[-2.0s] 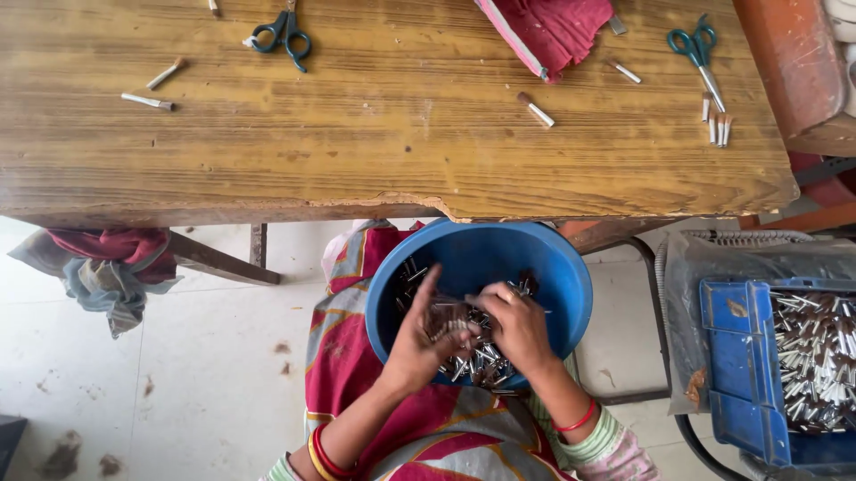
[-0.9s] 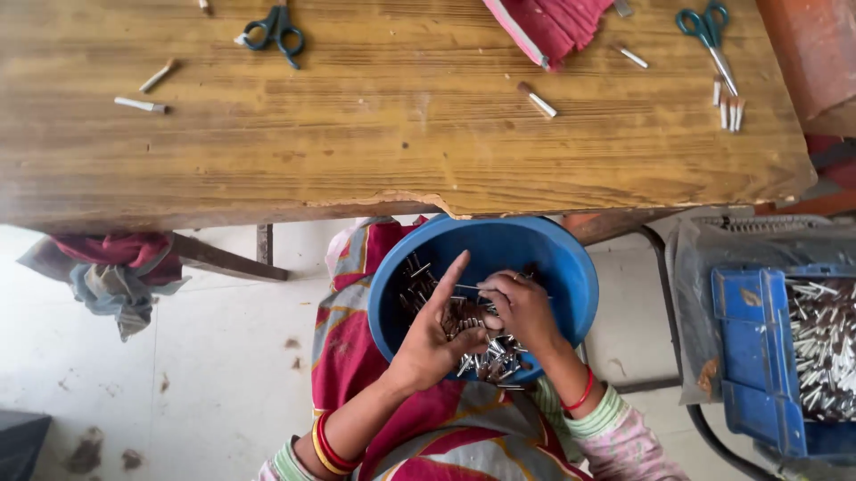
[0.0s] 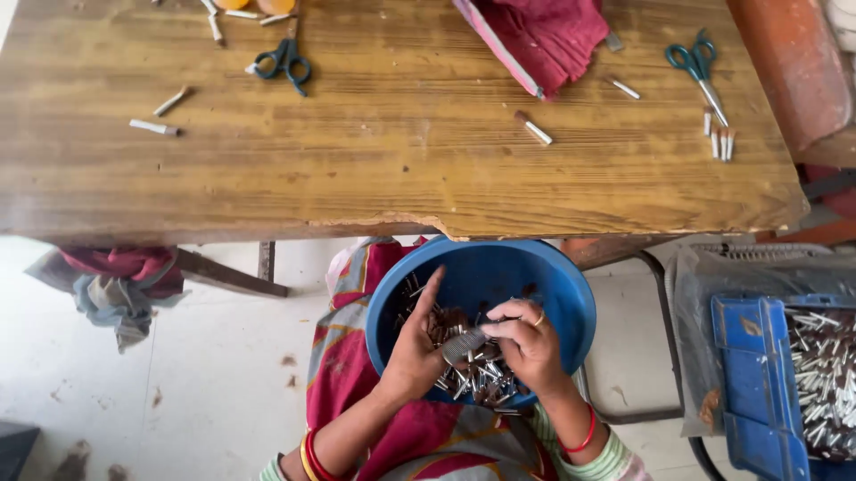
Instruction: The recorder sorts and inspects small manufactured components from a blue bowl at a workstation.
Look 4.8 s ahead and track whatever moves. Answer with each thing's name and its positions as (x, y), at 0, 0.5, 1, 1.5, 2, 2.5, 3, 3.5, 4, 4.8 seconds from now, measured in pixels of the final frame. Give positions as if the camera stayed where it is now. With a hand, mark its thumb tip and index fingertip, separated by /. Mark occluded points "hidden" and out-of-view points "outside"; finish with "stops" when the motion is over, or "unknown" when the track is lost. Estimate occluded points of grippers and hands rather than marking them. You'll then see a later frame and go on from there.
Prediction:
dark tail comb: (479, 335) (476, 314) (477, 300) (475, 316) (482, 318) (482, 318) (482, 318) (482, 318) (482, 318) (462, 330)
bunch of small brush heads: (451, 330) (455, 329) (463, 331) (458, 329) (433, 346) (435, 350) (436, 355) (434, 322) (441, 368) (438, 334)
left hand: (473, 341)/(445, 263) (473, 341)/(442, 263) (480, 347)/(451, 270) (478, 344)/(438, 269) (438, 312)/(444, 298) (439, 365)/(452, 337) (451, 344)/(454, 312) (429, 302)/(434, 288) (451, 357)/(454, 334) (455, 348)/(422, 277)
right hand: (488, 314)/(485, 313) (490, 310)/(485, 306) (496, 308)/(486, 302) (495, 317)/(485, 315) (667, 308)/(678, 300) (456, 381)/(452, 315) (428, 390)/(410, 324) (454, 321)/(473, 270) (433, 387)/(427, 337) (475, 329)/(472, 329)

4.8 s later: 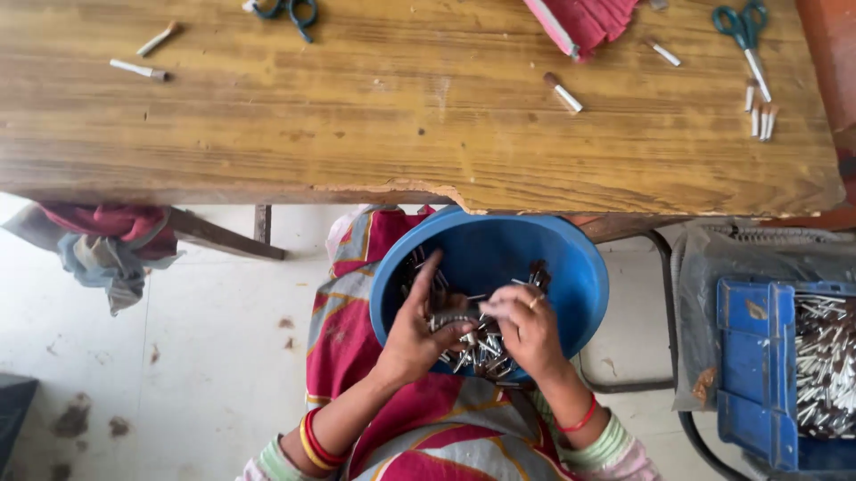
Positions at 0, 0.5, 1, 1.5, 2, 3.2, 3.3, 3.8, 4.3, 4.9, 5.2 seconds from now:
dark tail comb: (476, 311) (476, 311) (481, 316) (480, 293) (465, 302) (480, 297) (477, 303) (484, 312) (488, 299) (496, 304) (525, 281)
bunch of small brush heads: (452, 315) (449, 310) (455, 310) (453, 314) (459, 362) (449, 312) (458, 316) (455, 308) (457, 304) (446, 310) (467, 329)
left hand: (469, 330)/(435, 256) (466, 330)/(436, 253) (474, 324)/(446, 253) (477, 317)/(473, 295) (459, 350)/(464, 330) (468, 318)/(442, 255) (476, 330)/(460, 264) (476, 328)/(450, 248) (475, 312)/(445, 246) (460, 301)/(456, 294) (468, 314)/(473, 305)
right hand: (490, 311)/(488, 311) (499, 308)/(494, 310) (502, 303)/(501, 301) (478, 304)/(474, 292) (445, 378)/(439, 323) (493, 299)/(482, 296) (493, 299)/(479, 293) (501, 294)/(490, 291) (496, 292)/(489, 289) (464, 313)/(457, 282) (474, 362)/(457, 296)

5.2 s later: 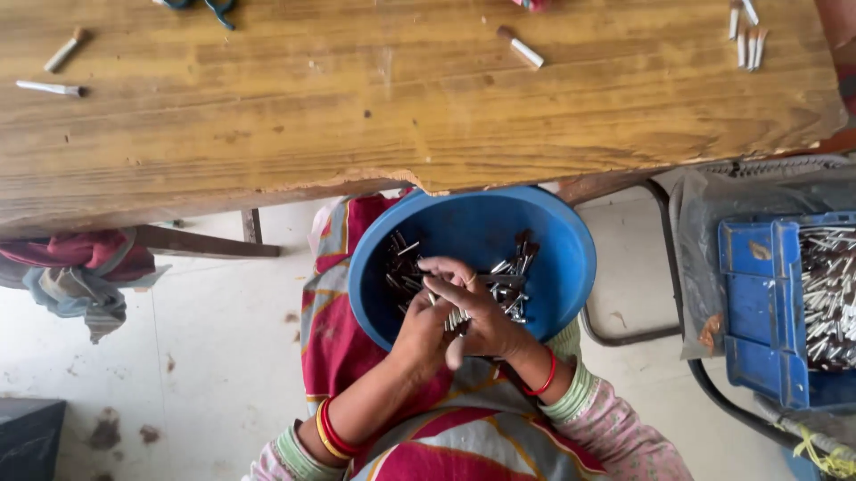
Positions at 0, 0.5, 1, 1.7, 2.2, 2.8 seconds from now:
dark tail comb: (492, 279) (492, 279) (452, 302) (448, 273) (442, 277) (450, 268)
bunch of small brush heads: (451, 315) (428, 312) (425, 298) (442, 298) (439, 290) (437, 290)
left hand: (454, 298)/(459, 289) (439, 297)/(439, 269) (444, 301)/(421, 248) (466, 314)/(431, 233) (465, 298)/(413, 228) (458, 304)/(416, 228)
right hand: (455, 352)/(434, 285) (459, 283)/(456, 249) (474, 285)/(462, 281) (472, 274)/(464, 265) (479, 269)/(466, 265) (481, 265)/(469, 261)

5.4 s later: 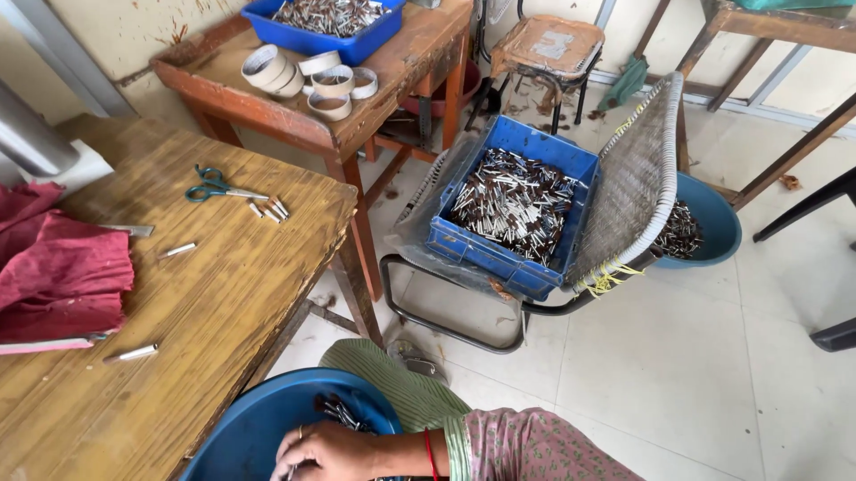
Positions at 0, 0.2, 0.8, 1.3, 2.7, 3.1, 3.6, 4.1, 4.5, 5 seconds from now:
bunch of small brush heads: hidden hidden outside outside outside outside (307, 463) (310, 451) outside outside
right hand: outside outside outside outside outside outside (286, 433)/(308, 433) (298, 410)/(304, 434) outside/(316, 472) outside

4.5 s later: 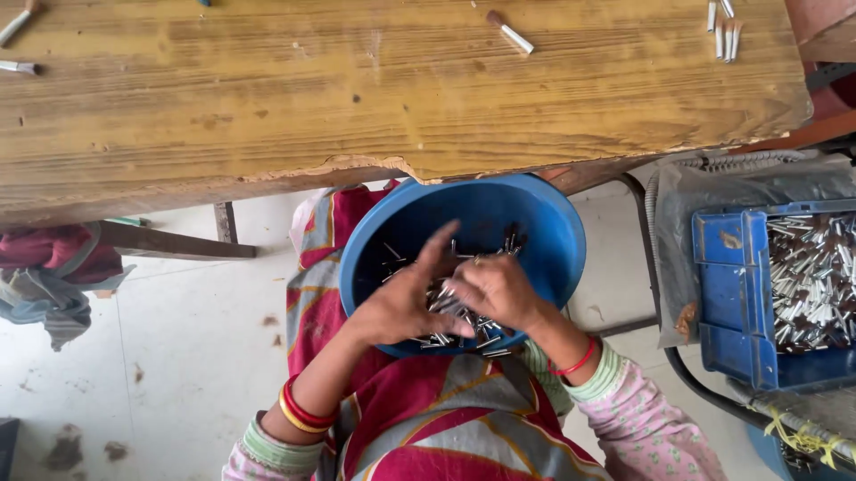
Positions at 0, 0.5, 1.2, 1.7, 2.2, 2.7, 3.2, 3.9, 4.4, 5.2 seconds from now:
dark tail comb: hidden hidden hidden hidden (474, 269) (455, 273) (457, 284) (457, 261) (453, 254) (467, 273)
bunch of small brush heads: (447, 299) (448, 283) (450, 298) (402, 285) (441, 299) (422, 312) (413, 282) (433, 292) stops
left hand: (468, 320)/(452, 223) (471, 284)/(432, 224) (461, 292)/(461, 257) (411, 260)/(416, 248) (436, 271)/(446, 263) (430, 293)/(431, 269) (428, 286)/(417, 239) (453, 299)/(410, 226) stops
right hand: (455, 268)/(471, 273) (489, 292)/(458, 290) (437, 333)/(423, 270) (470, 284)/(466, 261) (459, 282)/(458, 251) (439, 297)/(437, 269) (484, 275)/(469, 263) (478, 266)/(471, 263) (477, 261)/(471, 260) (484, 262)/(480, 262)

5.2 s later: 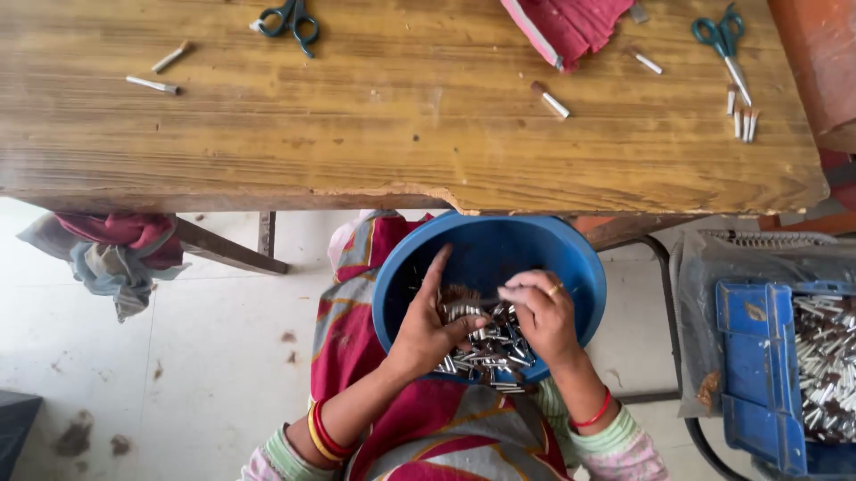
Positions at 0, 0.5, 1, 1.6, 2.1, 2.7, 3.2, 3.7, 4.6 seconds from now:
dark tail comb: (492, 301) (488, 315) (494, 306) (486, 307) (480, 308) (482, 302) (479, 286) stops
bunch of small brush heads: (460, 307) (452, 304) (455, 308) (472, 317) (447, 329) (455, 312) (466, 312) stops
left hand: (481, 323)/(442, 246) (477, 317)/(444, 246) (482, 323)/(454, 249) (479, 308)/(488, 296) (455, 309)/(459, 285) (474, 329)/(452, 255) (483, 329)/(446, 247) (485, 326)/(442, 245) (480, 326)/(449, 243)
right hand: (508, 293)/(505, 291) (508, 294)/(504, 292) (513, 293)/(510, 293) (471, 350)/(464, 295) (474, 313)/(473, 300) (500, 300)/(490, 293) (503, 292)/(493, 287) stops

